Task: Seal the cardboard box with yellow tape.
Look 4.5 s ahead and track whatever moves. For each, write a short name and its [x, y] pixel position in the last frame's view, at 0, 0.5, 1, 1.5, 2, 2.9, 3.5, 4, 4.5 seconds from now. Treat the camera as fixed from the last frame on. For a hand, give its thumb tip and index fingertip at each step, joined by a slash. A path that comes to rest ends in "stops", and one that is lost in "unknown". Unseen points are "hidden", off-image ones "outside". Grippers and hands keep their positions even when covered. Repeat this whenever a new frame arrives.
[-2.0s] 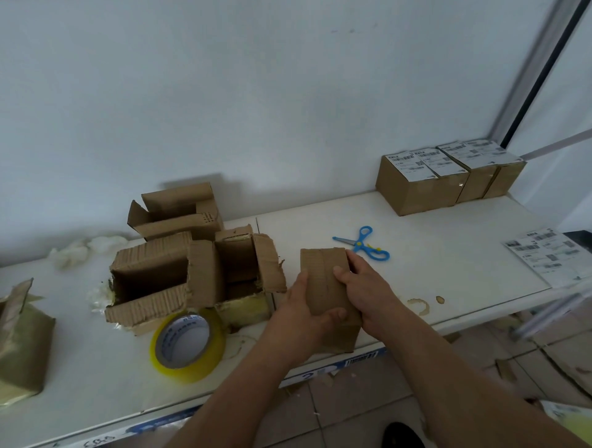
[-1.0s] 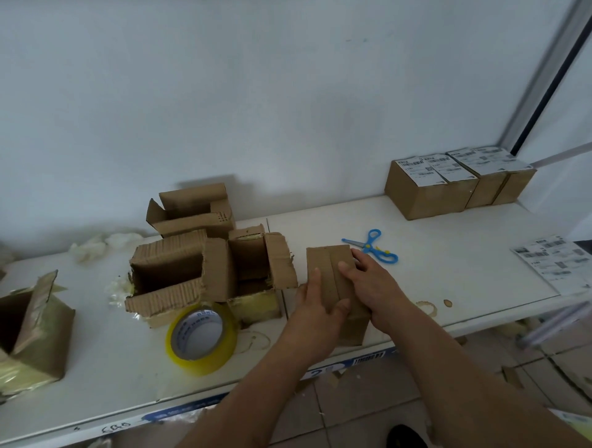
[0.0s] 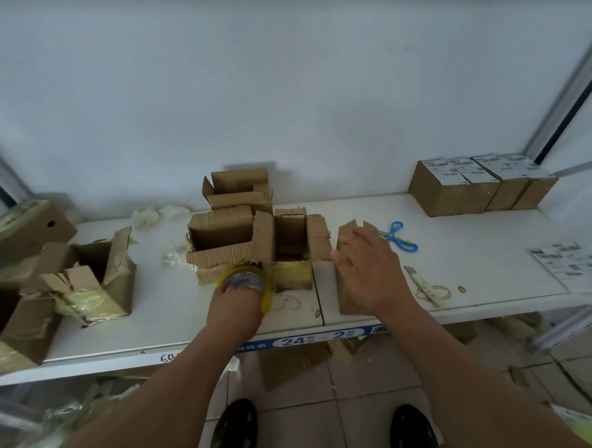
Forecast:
yellow tape roll: [245, 286] [249, 285] [368, 223] [401, 226] [394, 253] [378, 249] [372, 250] stops
left hand: [260, 308]/[254, 286] [273, 281]/[248, 283] [376, 224]/[359, 230] [395, 191]/[398, 194] [373, 198]/[374, 203] [349, 207]/[351, 210] [350, 216]/[349, 222] [352, 232]/[347, 236] [379, 213]/[361, 233]
right hand: [335, 248]/[337, 241] [338, 244]/[336, 236] [381, 217]/[358, 225] [410, 210]/[399, 219] [395, 222]/[381, 236] [361, 217]/[366, 236] [355, 226]/[362, 236] stops

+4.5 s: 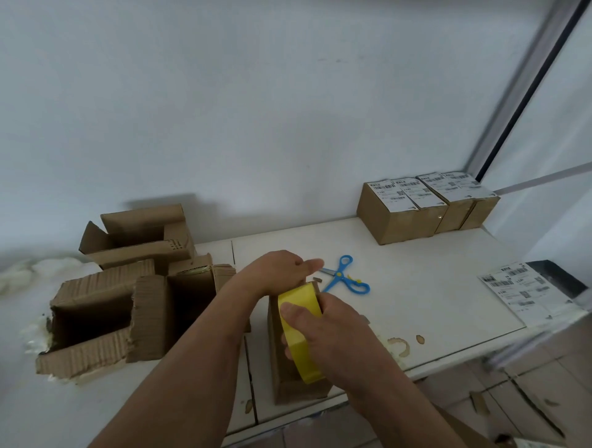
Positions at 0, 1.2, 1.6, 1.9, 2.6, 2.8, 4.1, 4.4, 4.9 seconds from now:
small brown cardboard box: [287, 347] [292, 343] [301, 346] [302, 339] [312, 352] [312, 352] [303, 321] [305, 318] [305, 306]
yellow tape roll: [303, 333] [331, 391] [345, 422] [340, 425] [335, 445] outside [311, 424] [311, 423] [316, 417]
left hand: [321, 260]/[302, 284] [321, 277]/[297, 298] [323, 278]/[299, 295] [323, 282]/[303, 277] [331, 313]/[298, 288] [331, 313]/[298, 291] [336, 354]/[307, 283] [333, 343]/[308, 286] [332, 329]/[308, 279]
right hand: [285, 296]/[293, 304] [304, 346]/[312, 363] [314, 372]/[323, 385] [310, 376]/[313, 381] [316, 400]/[318, 408] [317, 407]/[321, 416] [302, 388]/[303, 395] [303, 383]/[301, 391] [306, 367]/[305, 386]

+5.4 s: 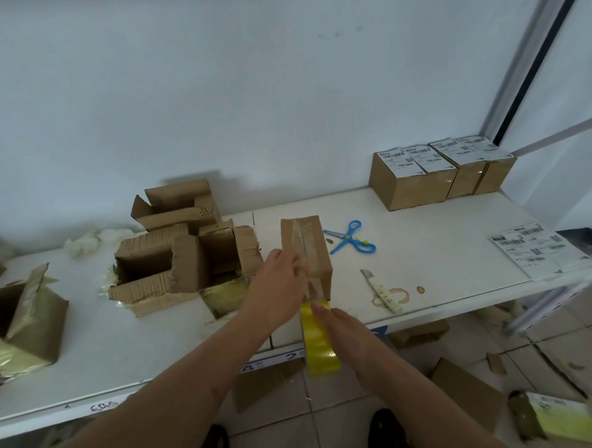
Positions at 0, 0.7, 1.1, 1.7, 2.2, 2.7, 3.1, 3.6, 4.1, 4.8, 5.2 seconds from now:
yellow tape roll: [318, 337] [322, 336] [320, 333] [320, 335] [316, 332] [313, 333] [301, 332] [296, 338] [291, 339] [298, 337] [297, 337]
pale utility knife: [382, 292] [371, 281] [373, 288] [339, 293] [348, 289] [357, 282] hidden hidden hidden [363, 285] [363, 255]
left hand: [304, 257]/[305, 260] [312, 296]/[316, 303] [308, 294]/[309, 299] [304, 298]/[308, 298] [300, 292]/[306, 292] [307, 290]/[308, 291] [296, 290]/[301, 289] [303, 295]/[301, 296] [304, 296]/[303, 298] [308, 294]/[305, 302] [303, 296]/[302, 301]
right hand: [316, 298]/[317, 309] [362, 281]/[365, 295] [380, 296]/[380, 295] [336, 284]/[327, 277] [354, 280]/[348, 282] [356, 273]/[360, 263] [302, 264]/[299, 246] [299, 281]/[299, 258] [299, 278]/[298, 257] [372, 287]/[375, 284] [364, 260]/[362, 254]

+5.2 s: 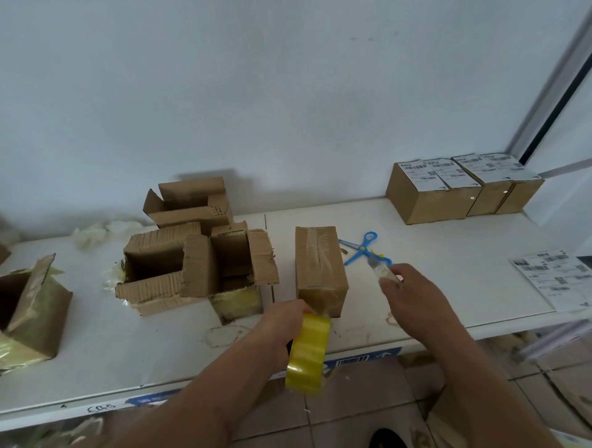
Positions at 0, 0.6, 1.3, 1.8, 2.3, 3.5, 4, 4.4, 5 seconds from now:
yellow tape roll: [308, 353] [310, 356] [309, 354] [298, 359] [281, 345] [291, 330] [287, 331] [288, 331] [295, 330]
pale utility knife: [384, 272] [332, 310] [376, 294] [376, 301] [376, 308] stops
left hand: [317, 310]/[314, 314] [321, 311]/[318, 314] [324, 310]/[321, 311] [314, 310]/[314, 313] [290, 292]/[296, 296] [298, 277]/[309, 279] [294, 270]/[304, 270] [295, 268]/[303, 268] [300, 266]/[311, 266]
right hand: [384, 277]/[382, 271] [330, 302]/[332, 317] [375, 292]/[379, 298] [317, 287]/[314, 266] [292, 317]/[300, 339] [294, 312]/[290, 327] [291, 312]/[288, 322] [280, 319]/[285, 308] [286, 313]/[289, 304]

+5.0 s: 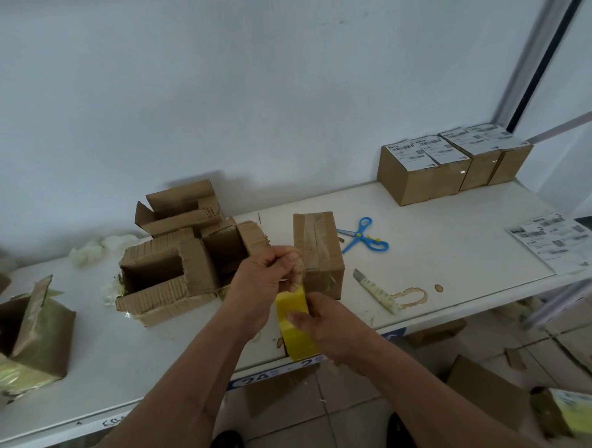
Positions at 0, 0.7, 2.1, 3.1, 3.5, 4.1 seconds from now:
yellow tape roll: [297, 322] [293, 324] [275, 334] [139, 358] [162, 345] [166, 342]
left hand: [294, 258]/[305, 257] [274, 245]/[286, 248] [265, 284]/[272, 288] [171, 328]/[169, 315] [206, 318]/[200, 318] [294, 228]/[288, 220]
right hand: [286, 306]/[288, 298] [282, 307]/[287, 276] [268, 306]/[268, 299] [219, 321]/[226, 312] [262, 304]/[263, 300] [314, 269]/[332, 231]

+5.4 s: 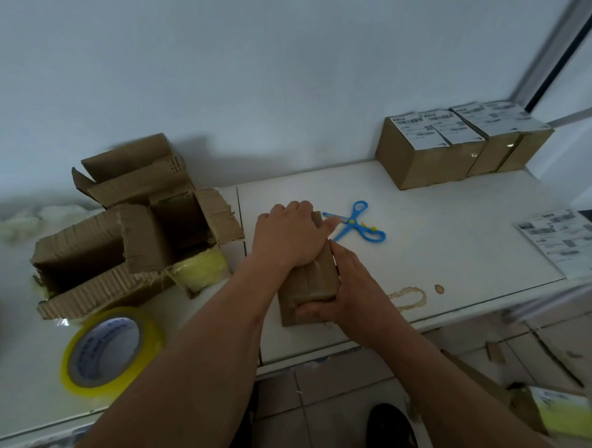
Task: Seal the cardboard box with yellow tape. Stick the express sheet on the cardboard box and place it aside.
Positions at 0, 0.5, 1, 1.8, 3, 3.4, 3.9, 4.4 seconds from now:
small brown cardboard box: [309, 273] [307, 273] [307, 270] [305, 268] [304, 268] [289, 263] stops
left hand: [333, 215]/[308, 215] [324, 213]/[307, 221] [324, 215]/[312, 221] [323, 204]/[312, 215] [284, 219]/[271, 204] [388, 286]/[379, 287] [520, 267]/[503, 261] [504, 265]/[492, 267]
right hand: [293, 310]/[322, 238] [295, 316]/[314, 247] [295, 312]/[310, 245] [288, 307]/[304, 256] [342, 257]/[342, 258] [435, 268]/[430, 268] [561, 252]/[563, 246] [557, 246]/[582, 244]

